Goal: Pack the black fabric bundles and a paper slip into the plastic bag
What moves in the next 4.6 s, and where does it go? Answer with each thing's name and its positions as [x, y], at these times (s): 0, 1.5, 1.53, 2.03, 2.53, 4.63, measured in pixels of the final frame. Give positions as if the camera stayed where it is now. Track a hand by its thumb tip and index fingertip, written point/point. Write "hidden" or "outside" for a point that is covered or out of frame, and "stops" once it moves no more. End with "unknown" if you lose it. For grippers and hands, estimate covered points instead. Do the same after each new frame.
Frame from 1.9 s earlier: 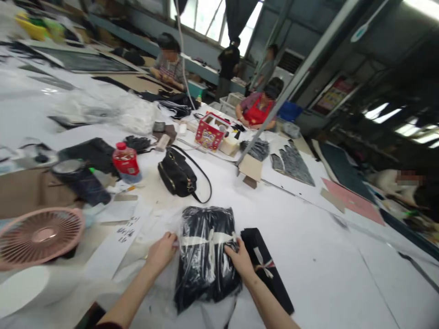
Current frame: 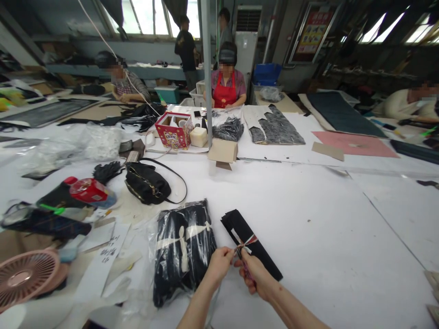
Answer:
left hand: [235, 249]/[234, 260] [239, 255]/[237, 261] [239, 256]/[237, 261] [237, 261]/[236, 262] unknown

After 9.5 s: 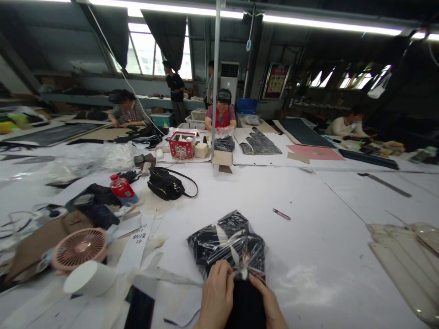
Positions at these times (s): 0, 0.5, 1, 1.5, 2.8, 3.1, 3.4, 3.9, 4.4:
clear plastic bag of black fabric bundles: [226, 245] [229, 244] [231, 244] [231, 242] [229, 243] [231, 244] [234, 246] stops
black fabric bundle with striped tie: hidden [252, 291] [251, 292] [258, 286] [251, 256] [251, 260] [253, 260] [251, 266] [254, 265]
left hand: [230, 274]/[234, 278] [235, 277]/[233, 284] [230, 258]/[228, 267] [235, 265]/[234, 272] [246, 293]/[250, 301] [236, 299]/[236, 312] [230, 306]/[235, 308] [214, 308]/[219, 309] outside/[233, 328]

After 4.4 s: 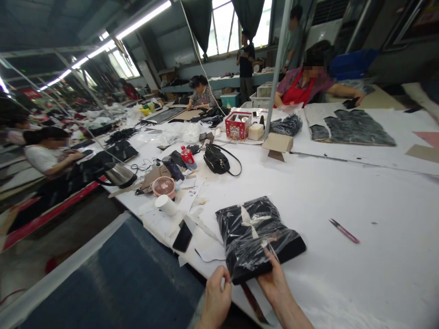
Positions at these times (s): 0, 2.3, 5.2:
clear plastic bag of black fabric bundles: [255, 234] [262, 223] [248, 222]
black fabric bundle with striped tie: [268, 258] [262, 247] [254, 229]
left hand: [226, 284]/[229, 286] [256, 236]/[258, 225] [248, 265]/[256, 265]
right hand: [263, 250]/[263, 247] [260, 238]/[255, 235] [251, 261]/[260, 240]

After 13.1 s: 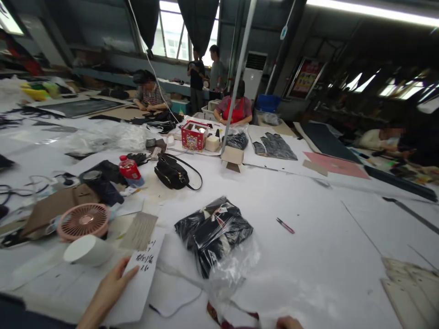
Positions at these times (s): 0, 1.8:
white paper slip with handwriting: [137, 277] outside
beige paper card: [139, 231] [169, 253]
left hand: [139, 265]/[136, 260] outside

